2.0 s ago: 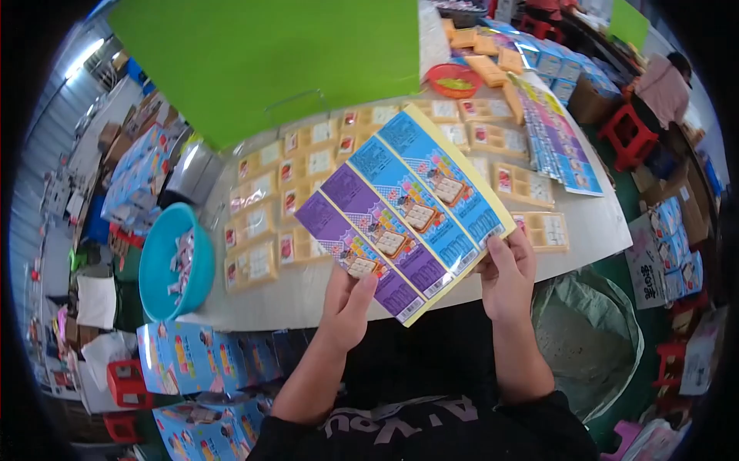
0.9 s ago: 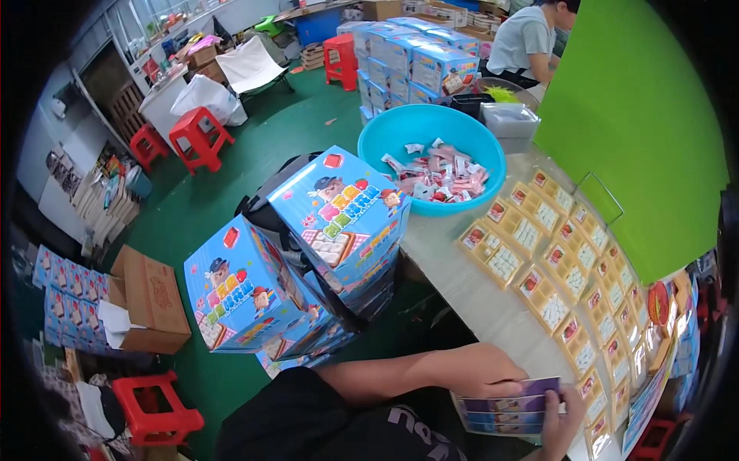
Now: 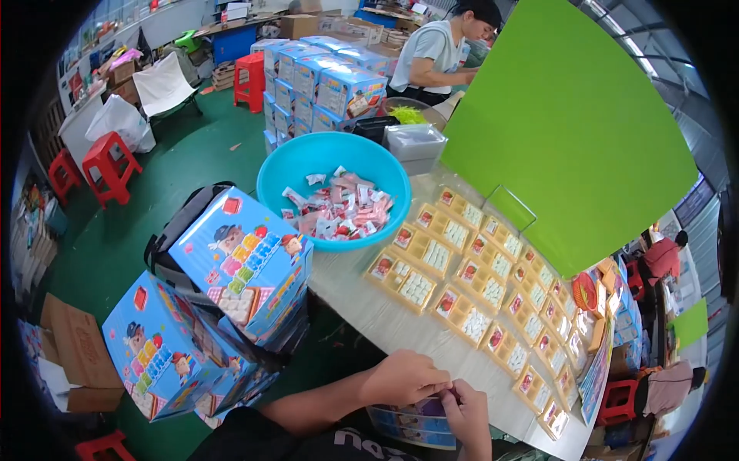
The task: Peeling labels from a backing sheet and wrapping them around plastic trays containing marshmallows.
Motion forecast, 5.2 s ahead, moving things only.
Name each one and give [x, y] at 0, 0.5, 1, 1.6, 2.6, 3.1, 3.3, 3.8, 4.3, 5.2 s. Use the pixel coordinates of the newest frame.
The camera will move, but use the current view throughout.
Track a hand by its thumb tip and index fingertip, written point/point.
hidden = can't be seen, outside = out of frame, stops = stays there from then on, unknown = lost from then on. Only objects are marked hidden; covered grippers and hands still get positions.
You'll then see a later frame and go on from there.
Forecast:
yellow backing sheet with labels: [416, 422] [432, 416] [467, 403] [475, 386] [417, 399] [416, 400] [416, 401] [416, 400] [415, 399] [444, 384]
purple label strip: [431, 403] [444, 386] [472, 375] [483, 363] [397, 392] [394, 392] [393, 393] [391, 392] [391, 392] [422, 382]
left hand: [440, 389]/[439, 386] [430, 382]/[422, 380] [437, 376]/[421, 372] [444, 377]/[431, 373] [439, 360]/[433, 357] [440, 358]/[433, 357] [440, 357]/[435, 357] [441, 360]/[436, 357] [440, 357]/[436, 353] [434, 347]/[430, 344]
right hand: [442, 393]/[443, 391] [468, 384]/[471, 394] [508, 371]/[512, 381] [515, 359]/[516, 370] [447, 369]/[444, 350] [448, 365]/[449, 354] [449, 365]/[451, 359] [449, 370]/[452, 364] [447, 371]/[448, 363] [442, 406]/[446, 401]

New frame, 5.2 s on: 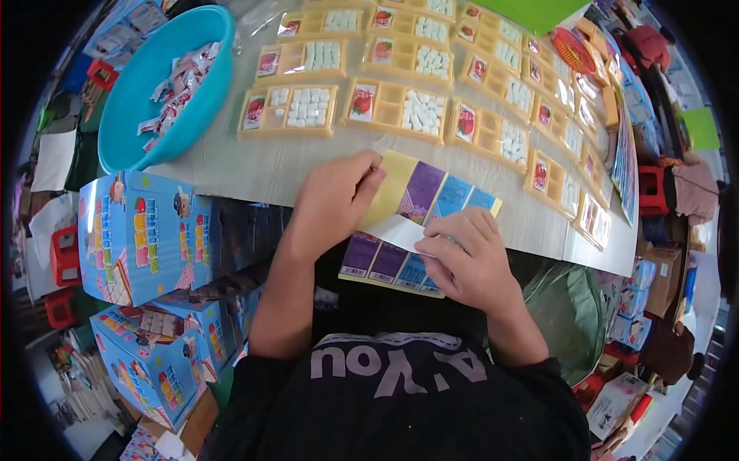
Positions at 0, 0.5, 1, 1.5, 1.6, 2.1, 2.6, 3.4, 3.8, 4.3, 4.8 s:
yellow backing sheet with labels: [418, 221] [427, 218] [399, 227] [428, 242] [431, 246] [472, 262] [567, 279] [614, 195] [608, 196] [610, 214] [606, 217]
purple label strip: [383, 230] [436, 276] [516, 313] [554, 297] [554, 296] [547, 337] [572, 296] [621, 206] [613, 207] [605, 215] [606, 220]
left hand: [381, 173]/[375, 171] [370, 172]/[362, 174] [351, 174]/[353, 175] [400, 182]/[404, 172] [408, 183]/[411, 174] [468, 200]/[469, 196] [564, 223]/[573, 207] [509, 222]/[511, 220] [552, 235]/[553, 230] [614, 217]/[626, 213] [609, 211]/[619, 209]
right hand: [430, 253]/[428, 247] [497, 291]/[499, 287] [563, 307]/[565, 299] [561, 304]/[561, 295] [557, 307]/[558, 300] [550, 347]/[556, 342] [585, 288]/[588, 279] [638, 206]/[633, 200] [626, 208]/[627, 207] [619, 213]/[624, 208] [618, 223]/[620, 220]

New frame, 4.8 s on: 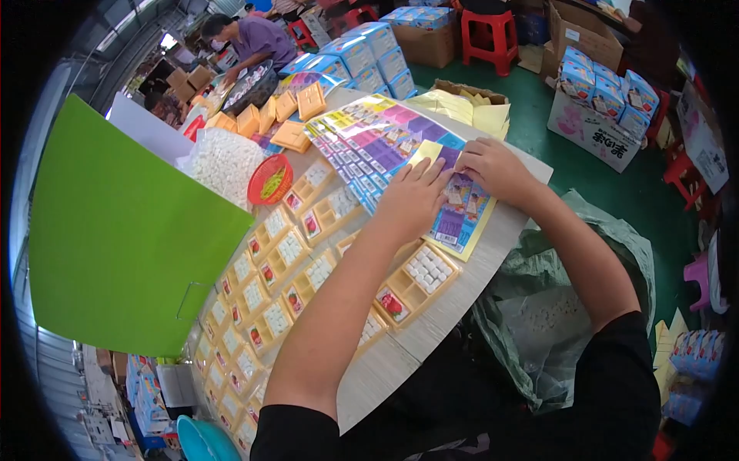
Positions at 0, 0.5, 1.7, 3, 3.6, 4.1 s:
yellow backing sheet with labels: [453, 198] [452, 191] [319, 446] [342, 444] stops
purple label strip: [457, 198] [459, 197] [332, 448] [353, 434] [347, 434] [348, 443]
left hand: [442, 195]/[448, 169] [443, 186]/[440, 142] [294, 428]/[285, 421] [324, 444]/[306, 430] [325, 439]/[314, 428] [328, 443]/[314, 429]
right hand: [467, 174]/[464, 169] [484, 165]/[478, 161] [348, 435]/[328, 442] [336, 417]/[324, 417] [335, 420]/[325, 421] [331, 427]/[326, 428]

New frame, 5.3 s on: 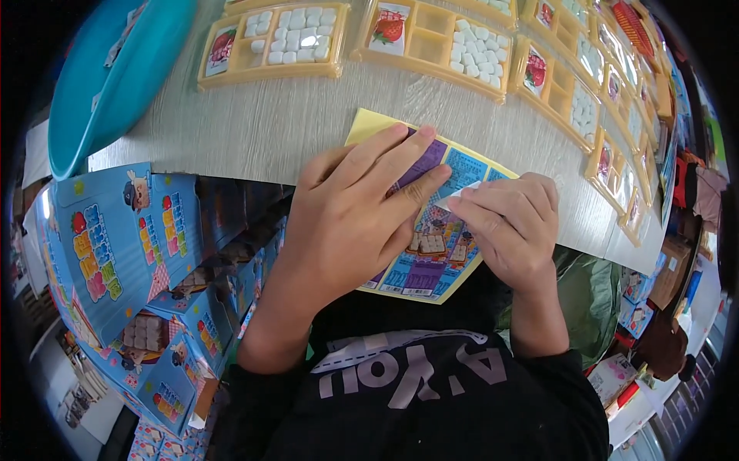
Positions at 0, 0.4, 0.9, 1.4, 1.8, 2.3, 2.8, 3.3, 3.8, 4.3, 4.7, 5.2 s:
yellow backing sheet with labels: [418, 213] [424, 207] [423, 204] [429, 212] [434, 211] [436, 216] [432, 213] [430, 210] [440, 214] [439, 211] [450, 208] [458, 206]
purple label strip: [434, 233] [436, 231] [434, 235] [440, 236] [450, 231] [452, 233] [452, 230] [459, 229] [465, 227] [466, 221] [476, 214] [478, 216]
left hand: [401, 206]/[439, 174] [402, 210]/[441, 177] [406, 214]/[441, 180] [407, 207]/[440, 175] [416, 201]/[451, 166] [416, 201]/[450, 166] [414, 194]/[449, 159] [415, 190]/[444, 156] [418, 199]/[433, 156] [431, 186]/[480, 167] [436, 172]/[483, 156] [448, 170]/[488, 161]
right hand: [470, 224]/[460, 202] [474, 232]/[463, 206] [469, 230]/[464, 211] [475, 232]/[465, 213] [480, 223]/[474, 209] [481, 229]/[475, 216] [481, 231]/[476, 219] [482, 243]/[481, 235] [485, 239]/[484, 227] [491, 219]/[490, 210] [499, 225]/[498, 219] [501, 240]/[500, 226]

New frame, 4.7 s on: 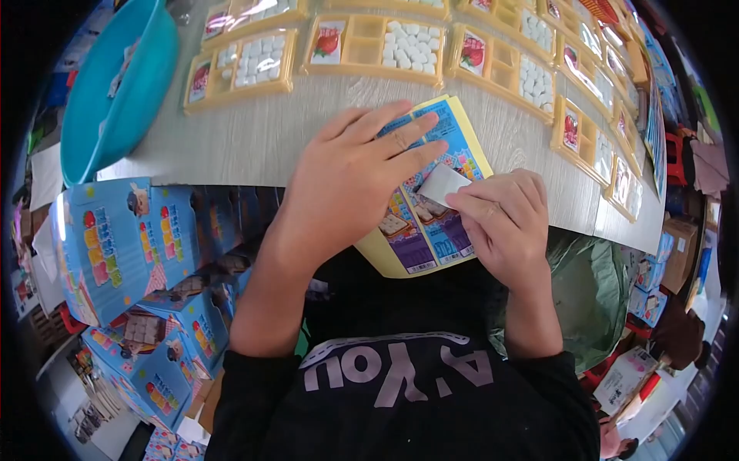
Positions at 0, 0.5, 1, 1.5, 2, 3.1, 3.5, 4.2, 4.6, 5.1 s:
yellow backing sheet with labels: [410, 196] [411, 190] [407, 194] [410, 197] [424, 199] [431, 207] [431, 201] [430, 191] [417, 185] [444, 188]
purple label strip: [436, 199] [441, 202] [444, 203] [448, 206] [453, 211] [472, 236] [485, 254] [558, 327] [544, 319] [510, 303]
right hand: [464, 208]/[457, 200] [470, 224]/[461, 207] [473, 236]/[466, 213] [485, 246]/[478, 226] [488, 257]/[483, 241] [505, 281]/[501, 277] [518, 297]/[519, 296] [567, 326]/[575, 331] [535, 318]/[566, 314] [495, 311]/[517, 276]

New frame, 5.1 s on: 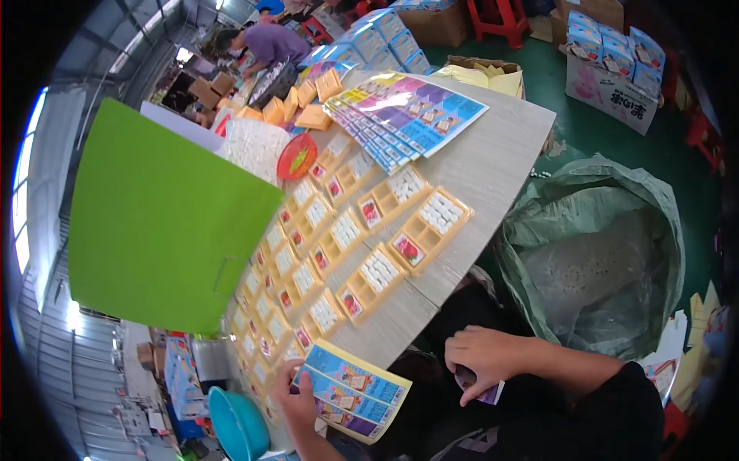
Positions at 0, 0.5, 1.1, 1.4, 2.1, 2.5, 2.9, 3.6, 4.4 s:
yellow backing sheet with labels: [349, 392] [365, 205] [402, 136] [407, 130] [392, 119] [372, 115] [411, 130] [412, 117] [412, 117]
purple label strip: [476, 385] [475, 380] [482, 365] [478, 363] [478, 369] [484, 355] [484, 344] [483, 362] [477, 325]
left hand: [302, 372]/[299, 362] [324, 148]/[315, 129] [404, 90]/[392, 68] [404, 83]/[397, 77] [347, 91]/[345, 90] [390, 71]/[398, 71] [446, 104]/[455, 99] [469, 230]/[462, 217] [480, 336]/[474, 310]
right hand: [463, 403]/[458, 369] [460, 387]/[460, 364] [464, 363]/[471, 356] [460, 360]/[467, 355] [459, 367]/[469, 359] [460, 358]/[470, 351] [463, 357]/[474, 351] [465, 358]/[477, 352] [480, 310]/[483, 291]

